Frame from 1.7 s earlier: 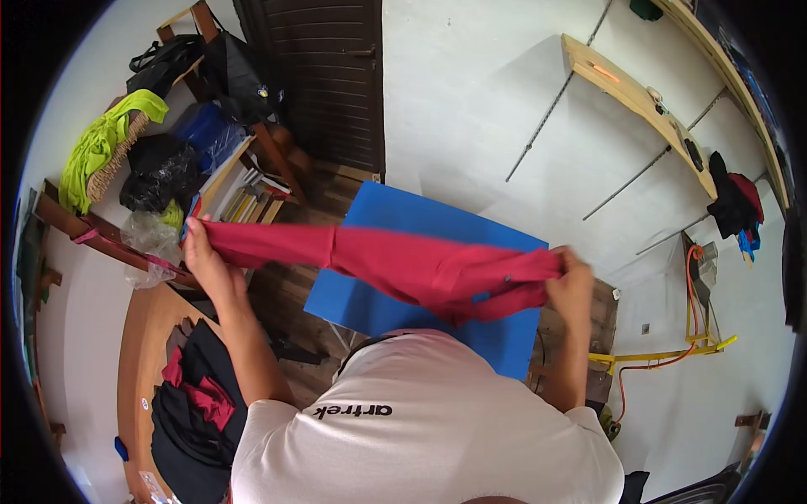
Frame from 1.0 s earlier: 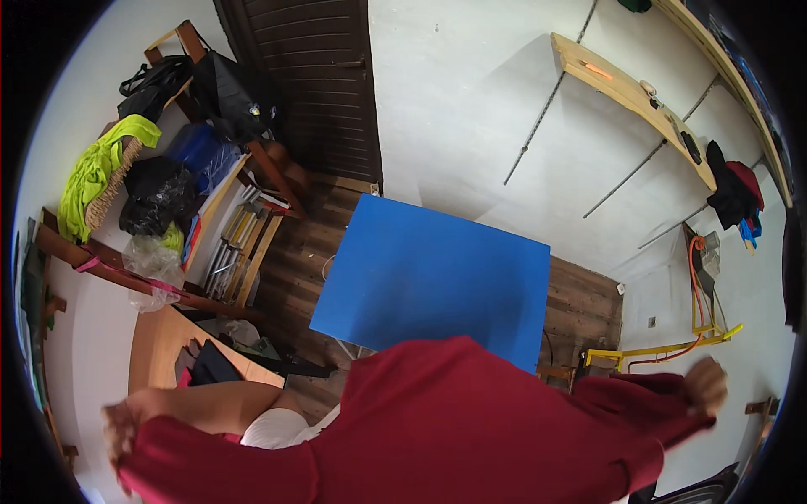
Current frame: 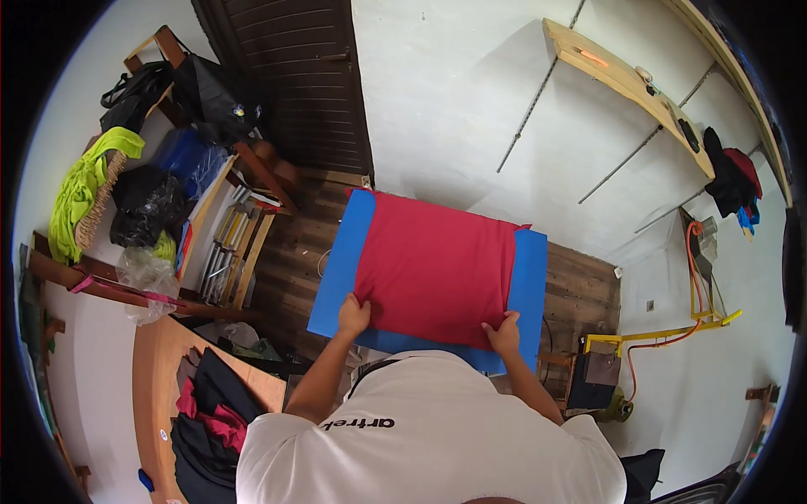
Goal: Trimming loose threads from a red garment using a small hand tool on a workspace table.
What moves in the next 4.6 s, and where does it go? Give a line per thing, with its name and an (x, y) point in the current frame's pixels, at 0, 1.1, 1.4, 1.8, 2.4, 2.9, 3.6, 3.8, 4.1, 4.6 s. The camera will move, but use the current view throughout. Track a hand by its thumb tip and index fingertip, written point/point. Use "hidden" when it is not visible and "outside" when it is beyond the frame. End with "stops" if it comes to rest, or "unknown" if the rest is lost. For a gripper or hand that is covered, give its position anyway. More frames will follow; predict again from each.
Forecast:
red T-shirt: (436, 271) (440, 237) (427, 278) (426, 281) (430, 276) stops
left hand: (368, 302)/(357, 301) (327, 250)/(325, 266) (335, 317)/(325, 324) (333, 336)/(318, 342) (405, 330)/(401, 303) (360, 342)/(344, 305) (375, 290)/(363, 264) (379, 288)/(364, 257) (373, 326)/(355, 293) (421, 314)/(414, 283)
right hand: (483, 323)/(505, 317) (552, 270)/(546, 283) (507, 341)/(512, 355) (505, 355)/(514, 364) (437, 344)/(442, 320) (491, 362)/(514, 338) (489, 312)/(505, 291) (483, 303)/(505, 282) (485, 343)/(508, 321) (446, 317)/(457, 292)

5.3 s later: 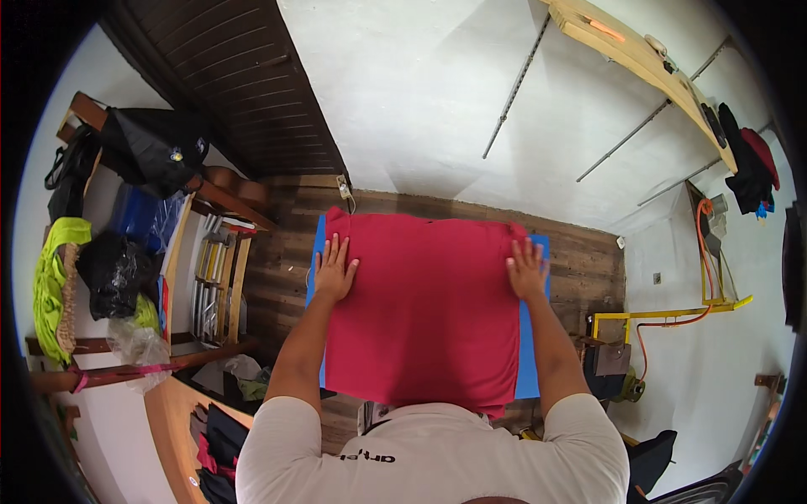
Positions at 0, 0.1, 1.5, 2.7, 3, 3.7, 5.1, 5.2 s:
red T-shirt: (425, 309) (423, 307) (427, 309) (403, 320) (403, 316) (398, 324) (385, 386) (387, 386)
left hand: (357, 262)/(346, 237) (352, 257)/(338, 234) (390, 258)/(378, 232) (343, 352)/(321, 327) (342, 354)/(316, 335) (406, 270)/(397, 252) (382, 344)/(377, 341) (385, 344)/(380, 341)
right hand: (508, 261)/(516, 243) (528, 256)/(540, 242) (459, 269)/(469, 245) (468, 402)/(466, 376) (493, 398)/(491, 377) (514, 349)/(519, 348) (488, 355)/(495, 340) (473, 353)/(479, 335)

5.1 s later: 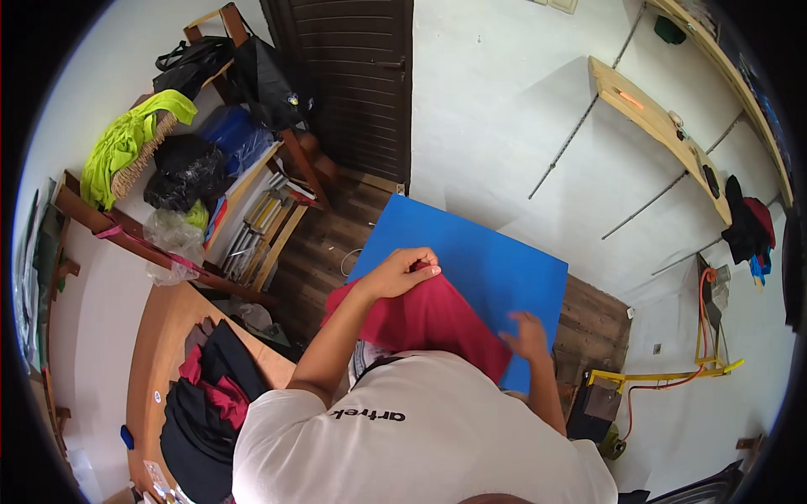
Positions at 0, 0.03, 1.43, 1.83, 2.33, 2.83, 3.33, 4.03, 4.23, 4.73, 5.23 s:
red T-shirt: (422, 318) (424, 318) (422, 319) (421, 317) (416, 317) (422, 315) (420, 312) (432, 312) (428, 310) (417, 310) (415, 296)
left hand: (437, 272)/(432, 272) (439, 272)/(434, 272) (442, 266)/(432, 276) (444, 261)/(436, 270) (440, 258)/(432, 262) (436, 255)/(429, 262) (432, 250)/(427, 261) (440, 255)/(435, 264) (432, 249)/(427, 258) (416, 243)/(413, 254) (386, 203)/(391, 221)
right hand: (503, 337)/(512, 326) (493, 326)/(501, 313) (453, 280)/(453, 291) (450, 285)/(456, 300) (454, 292)/(460, 302) (459, 299)/(465, 309) (465, 312)/(473, 322) (476, 332)/(481, 340) (479, 327)/(483, 336) (475, 321)/(482, 332) (482, 305)/(488, 317)

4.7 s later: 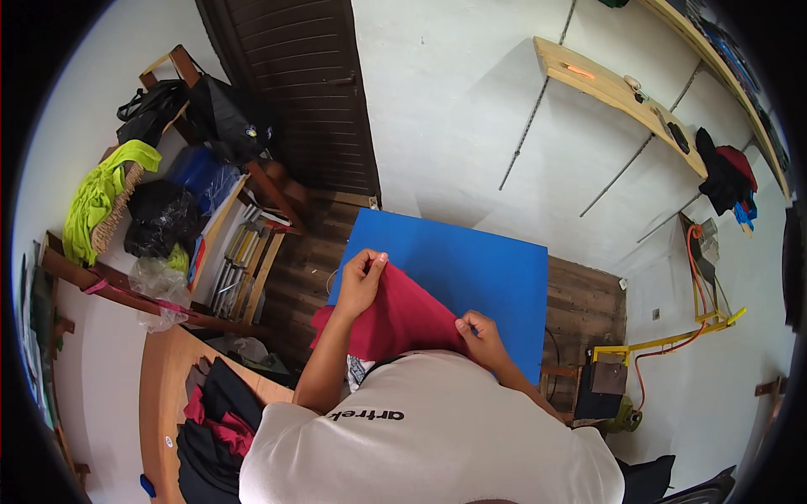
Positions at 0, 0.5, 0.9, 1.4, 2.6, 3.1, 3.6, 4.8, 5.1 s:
red T-shirt: (397, 320) (390, 307) (384, 307) (384, 311) (382, 309) (378, 312) (365, 310) (404, 329) (406, 327)
left hand: (384, 255)/(383, 265) (344, 221)/(353, 238) (331, 223)/(341, 240) (317, 230)/(331, 245) (319, 234)/(316, 243) (309, 244)/(306, 258) (243, 249)/(254, 264) (412, 315)/(412, 302) (419, 316)/(417, 308)
right hand: (457, 322)/(467, 331) (458, 304)/(467, 315) (457, 310)/(467, 322) (459, 313)/(469, 324) (471, 295)/(487, 312) (467, 297)/(482, 311) (455, 289)/(469, 299) (452, 293)/(443, 291) (451, 295)/(443, 294)

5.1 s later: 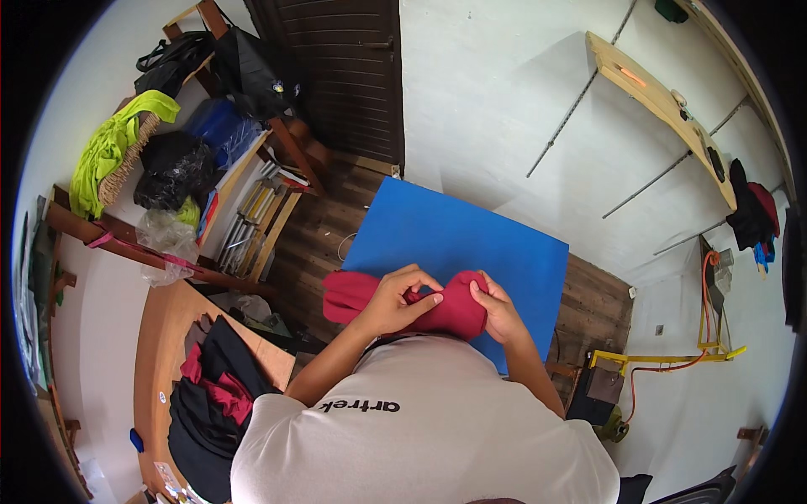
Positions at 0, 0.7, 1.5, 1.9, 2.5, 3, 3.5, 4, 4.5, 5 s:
red T-shirt: (422, 309) (407, 294) (393, 291) (384, 287) (385, 286) (380, 293) (380, 294) (408, 302) (411, 291) (407, 300)
left hand: (438, 299)/(437, 291) (340, 228)/(337, 230) (308, 236)/(305, 247) (283, 220)/(289, 235) (264, 223)/(273, 230) (253, 230)/(262, 230) (252, 232)/(262, 235) (307, 280)/(302, 272) (315, 265)/(313, 265) (398, 296)/(393, 296)
right hand: (473, 281)/(464, 279) (482, 281)/(471, 277) (494, 281)/(495, 280) (485, 285)/(488, 287) (493, 281)/(494, 288) (488, 291)/(490, 297) (490, 293)/(491, 292) (537, 268)/(537, 263) (537, 255)/(539, 250) (413, 299)/(401, 321)

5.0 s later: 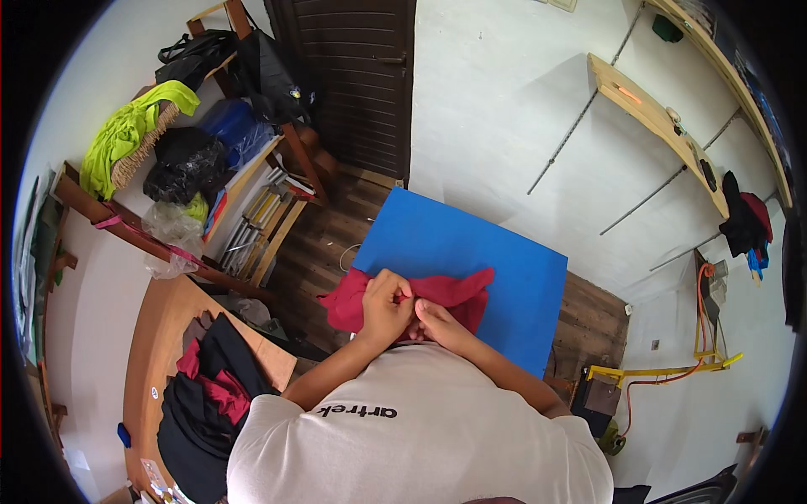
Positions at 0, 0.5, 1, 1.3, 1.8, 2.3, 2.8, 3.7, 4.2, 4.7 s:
left hand: (407, 295)/(404, 293) (411, 306)/(414, 304) (414, 323)/(426, 312) (414, 325)/(426, 317) (411, 328)/(423, 320) (415, 330)/(428, 321) (413, 334)/(424, 325) (413, 338)/(420, 331) stops
right hand: (422, 299)/(409, 321) (429, 286)/(431, 294) (444, 287)/(442, 302) (450, 282)/(447, 294) (455, 280)/(451, 288) (462, 277)/(457, 287) (466, 277)/(463, 285) (471, 276)/(469, 279) stops

